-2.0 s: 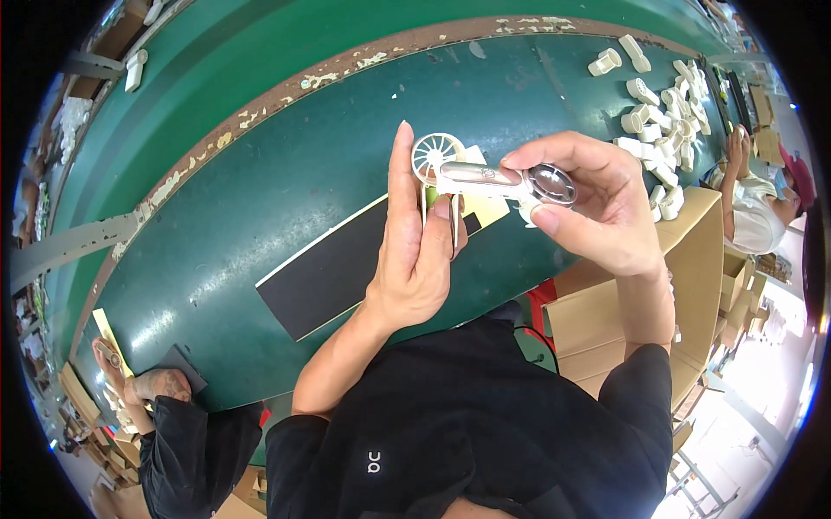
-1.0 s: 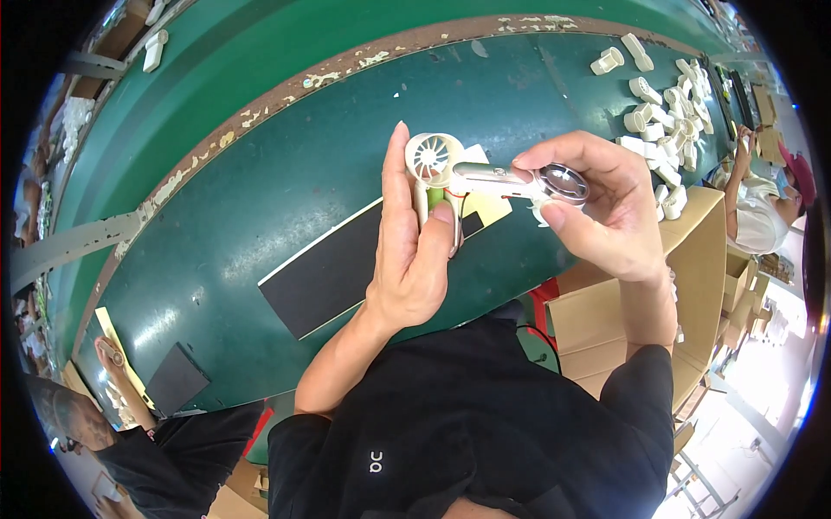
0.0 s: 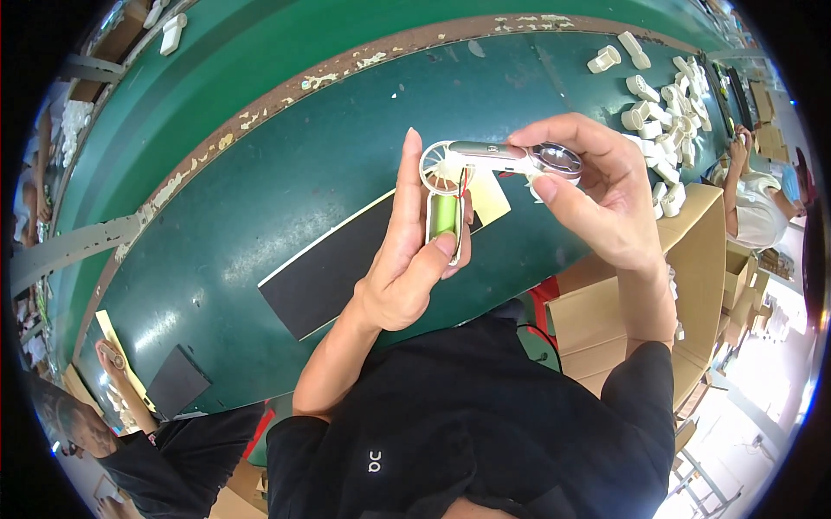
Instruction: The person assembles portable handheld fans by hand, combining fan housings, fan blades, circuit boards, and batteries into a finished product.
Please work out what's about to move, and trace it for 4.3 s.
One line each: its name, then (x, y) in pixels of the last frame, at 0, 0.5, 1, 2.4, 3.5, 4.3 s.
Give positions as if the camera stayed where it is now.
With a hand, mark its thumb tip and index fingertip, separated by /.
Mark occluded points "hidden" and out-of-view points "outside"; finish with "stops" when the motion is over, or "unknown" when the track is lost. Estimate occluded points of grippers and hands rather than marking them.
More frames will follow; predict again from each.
white fan rear housing with battery: (445, 196) (447, 198) (456, 197) (414, 211) (423, 224) (432, 219)
silver and white fan front with motor: (522, 160) (529, 178) (513, 211) (445, 202) (451, 216) hidden
small black foam pad: hidden hidden hidden (479, 220) (507, 256) (444, 247)
left hand: (458, 243)/(414, 134) (461, 243)/(410, 138) (465, 241)/(423, 145) (413, 221)/(389, 160) (420, 243)/(396, 187) (427, 256)/(405, 182)
right hand: (538, 178)/(519, 141) (534, 192)/(506, 148) (491, 209)/(479, 177) (487, 228)/(486, 204) (504, 256)/(511, 248) (466, 233)/(467, 232)

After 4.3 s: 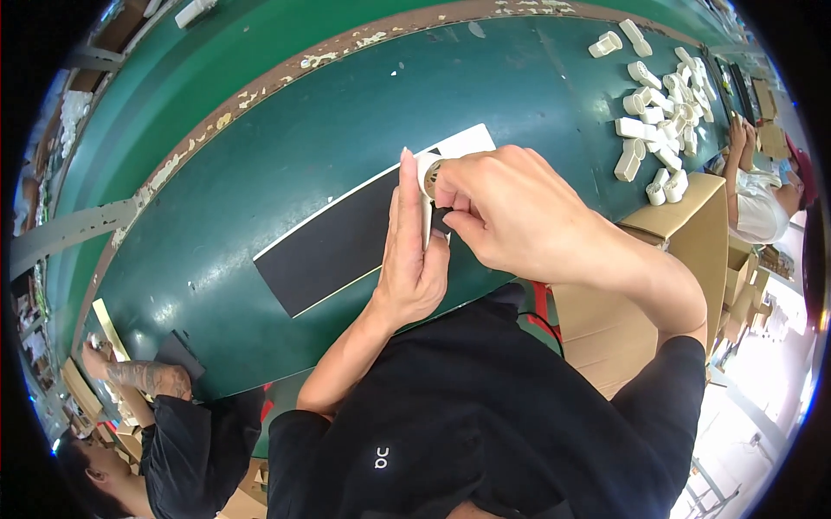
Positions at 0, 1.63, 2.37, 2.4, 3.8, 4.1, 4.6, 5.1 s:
white fan rear housing with battery: (430, 195) (425, 178) (451, 197) (454, 200) (434, 179) (436, 180) (436, 180) (445, 185)
silver and white fan front with motor: hidden (448, 173) (486, 197) (490, 198) (475, 195) (467, 190) (466, 183) (466, 196)
left hand: (425, 233)/(402, 157) (425, 208)/(387, 151) (441, 222)/(408, 152) (442, 224)/(411, 153) (428, 216)/(404, 146) (442, 207)/(414, 149) (446, 210)/(411, 141) (457, 211)/(422, 132)
right hand: (464, 205)/(465, 204) (450, 220)/(435, 197) (520, 189)/(517, 113) (515, 190)/(509, 119) (483, 212)/(492, 156) (467, 203)/(472, 154) (465, 196)/(474, 158) (472, 193)/(467, 146)

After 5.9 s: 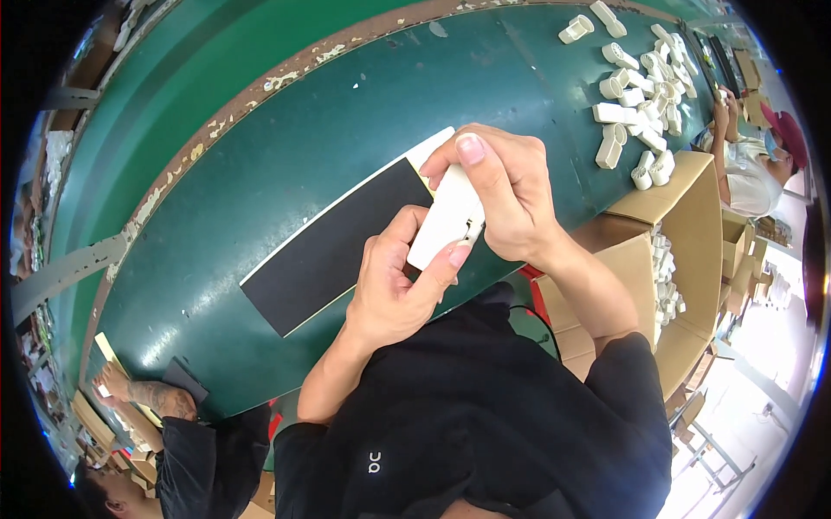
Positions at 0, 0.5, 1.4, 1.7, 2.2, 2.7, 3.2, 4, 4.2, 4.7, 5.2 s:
white fan rear housing with battery: (441, 221) (444, 221) (406, 199) (389, 194) (310, 112) outside outside stops
silver and white fan front with motor: (467, 226) (457, 229) (399, 209) (395, 195) (336, 133) outside hidden hidden hidden hidden hidden
left hand: (463, 244)/(451, 240) (463, 246)/(440, 203) (401, 233)/(429, 194) (400, 221)/(412, 183) (354, 163)/(345, 120) outside/(256, 9) (368, 25)/(367, 11) (415, 145)/(436, 108) (414, 153)/(435, 121) (317, 186)/(320, 216) (319, 370)/(329, 370)
right hand: (468, 138)/(439, 172) (449, 135)/(457, 167) (495, 100)/(451, 138) (483, 105)/(456, 136) (477, 145)/(480, 146) (484, 138)/(483, 142) (491, 112)/(463, 99) (488, 192)/(451, 123) (518, 177)/(454, 124) (512, 175)/(473, 136) (360, 48)/(362, 52)

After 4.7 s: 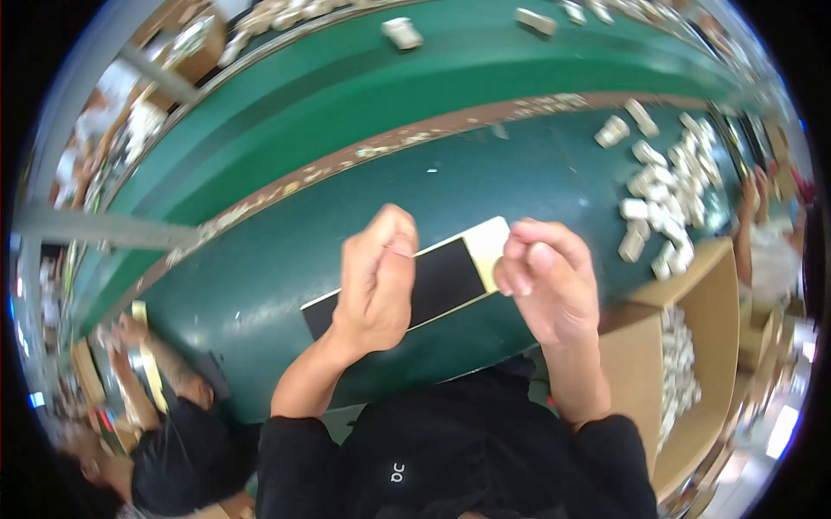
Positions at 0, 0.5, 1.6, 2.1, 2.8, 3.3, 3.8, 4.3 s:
sheet of black foam pads on yellow backing: (426, 282) (426, 282) (426, 282) (420, 271) (402, 236) stops
left hand: (411, 240)/(407, 261) (350, 399)/(358, 401) (306, 388)/(276, 378) (374, 300)/(337, 264) (348, 249)/(314, 226) (349, 245)/(313, 221) (348, 243)/(312, 219) (346, 252)/(311, 229)
right hand: (542, 254)/(520, 225) (453, 146)/(453, 149) (444, 140)/(430, 147) (444, 149)/(435, 155) (454, 156)/(448, 159) (460, 153)/(454, 156) (461, 149)/(456, 153) (448, 163)/(445, 167)

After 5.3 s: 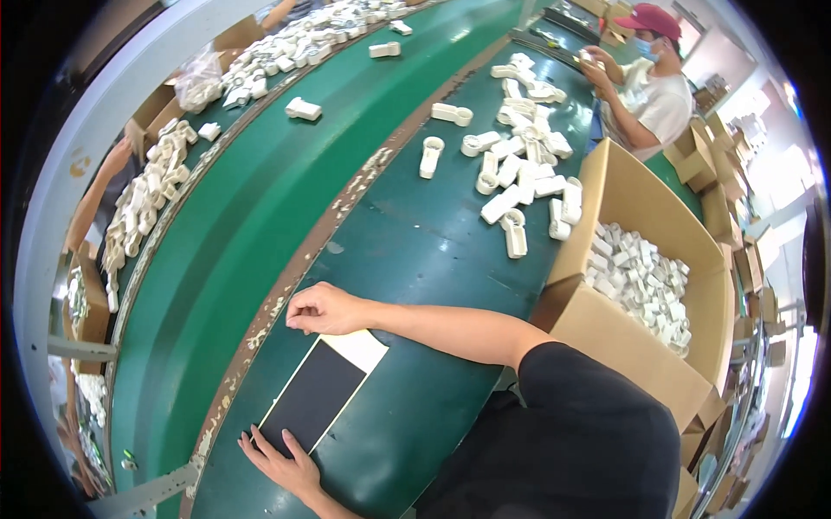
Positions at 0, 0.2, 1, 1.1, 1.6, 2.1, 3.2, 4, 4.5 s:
clear water bottle with green label: hidden hidden hidden hidden hidden hidden (376, 456) (395, 493) (394, 471)
white bottle cap: hidden hidden hidden hidden hidden hidden (366, 461) (394, 513) (300, 271)
right hand: (291, 322)/(297, 324) (290, 320)/(296, 323) (298, 316)/(298, 317) (302, 316)/(302, 315) (298, 316)/(316, 309) (298, 309)/(314, 311) (357, 481)/(363, 438) (416, 513)/(393, 506) (301, 250)/(300, 280)

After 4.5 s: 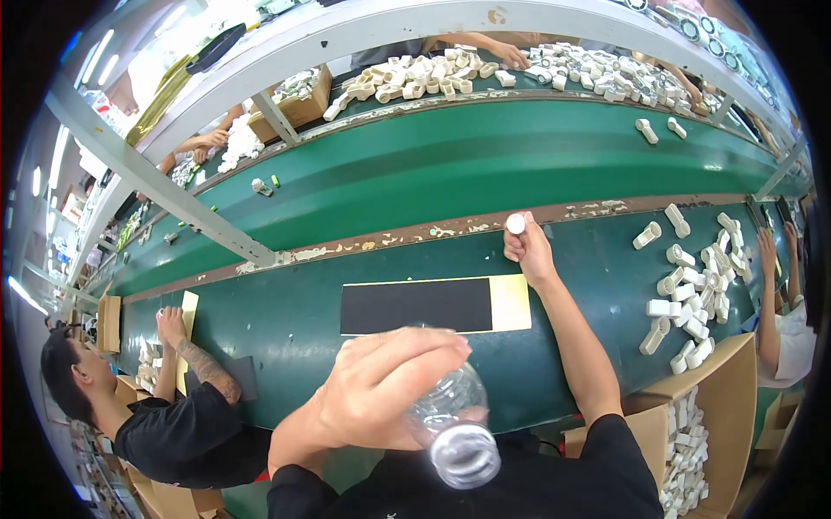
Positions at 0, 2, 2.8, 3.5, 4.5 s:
clear water bottle with green label: (444, 400) (222, 417) (194, 423) (187, 431) (305, 435)
white bottle cap: (515, 223) (530, 223) (530, 222) (528, 222) (535, 214)
left hand: (473, 402)/(463, 353) (295, 335)/(203, 512) (235, 343)/(190, 497) (262, 346)/outside (323, 376)/(276, 410)
right hand: (529, 211)/(509, 229) (540, 209)/(526, 228) (540, 209)/(527, 227) (538, 209)/(527, 227) (547, 201)/(533, 219)

